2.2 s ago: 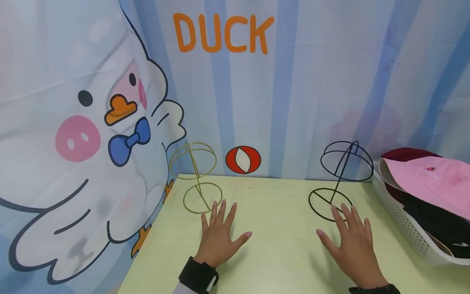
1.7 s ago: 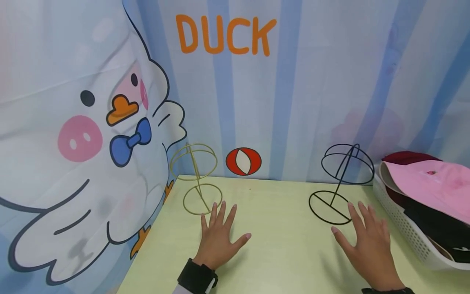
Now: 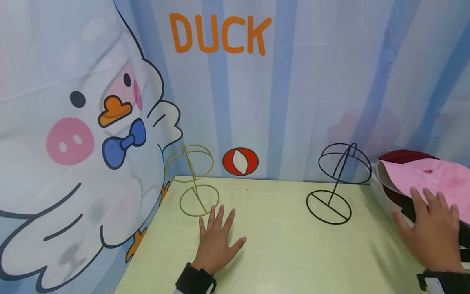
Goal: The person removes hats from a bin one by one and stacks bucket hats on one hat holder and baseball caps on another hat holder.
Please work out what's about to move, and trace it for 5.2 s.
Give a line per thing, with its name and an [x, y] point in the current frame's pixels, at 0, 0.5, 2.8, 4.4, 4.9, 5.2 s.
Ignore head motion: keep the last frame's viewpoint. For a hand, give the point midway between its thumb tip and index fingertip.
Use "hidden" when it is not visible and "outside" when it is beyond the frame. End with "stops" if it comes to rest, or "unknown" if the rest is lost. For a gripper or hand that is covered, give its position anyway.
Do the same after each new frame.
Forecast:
right hand: [393, 196] [409, 196] unknown

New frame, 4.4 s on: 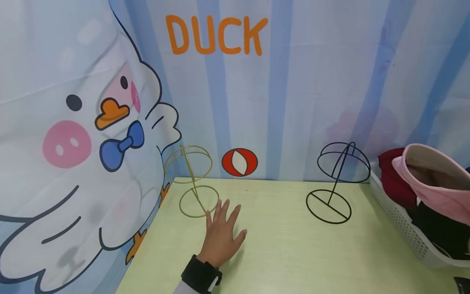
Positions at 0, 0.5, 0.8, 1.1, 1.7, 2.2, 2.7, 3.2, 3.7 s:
pink bucket hat: hidden hidden hidden [395, 197] [357, 203] [337, 203] [326, 207] [323, 207] [318, 205]

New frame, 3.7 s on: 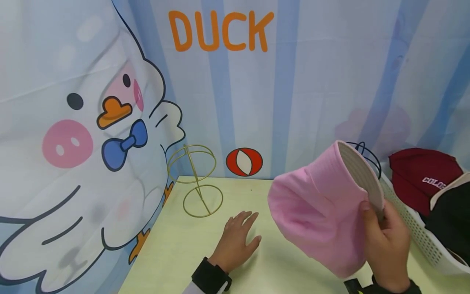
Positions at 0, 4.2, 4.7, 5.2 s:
pink bucket hat: [325, 208] [267, 236] [264, 235] [266, 233]
right hand: [353, 197] [291, 217] stops

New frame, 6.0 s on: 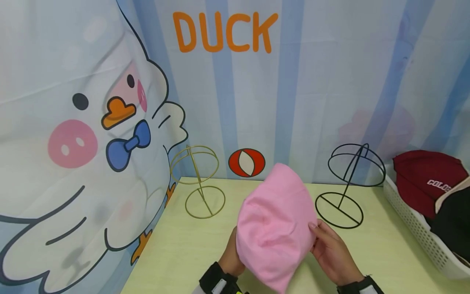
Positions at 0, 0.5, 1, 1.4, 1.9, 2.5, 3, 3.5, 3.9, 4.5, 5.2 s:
pink bucket hat: [277, 228] [279, 224] [283, 219] [282, 216] [281, 213] [280, 211] [279, 210] [279, 209] [277, 209] stops
left hand: [254, 210] [255, 209] [250, 210] [245, 209] [243, 209] [238, 208] [234, 207] [232, 205] [229, 204] [226, 203] [230, 197]
right hand: [301, 216] [304, 212] [307, 213] [309, 212] [311, 211] [312, 210] stops

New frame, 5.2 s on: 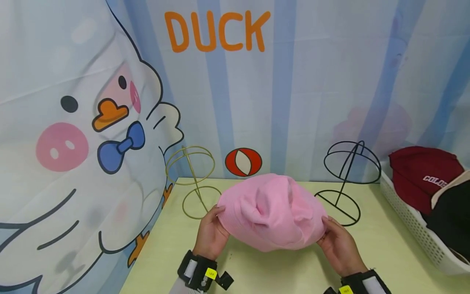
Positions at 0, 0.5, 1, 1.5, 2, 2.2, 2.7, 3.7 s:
pink bucket hat: [272, 212] [270, 212] [265, 209] [257, 202] [244, 190] [238, 184] [222, 174] [200, 156]
left hand: [226, 197] [226, 197] [221, 194] [213, 187] [198, 177] [192, 172] [177, 162] [154, 149]
right hand: [312, 209] [310, 208] [306, 205] [299, 199] [287, 190] [281, 186] [265, 176] [246, 156]

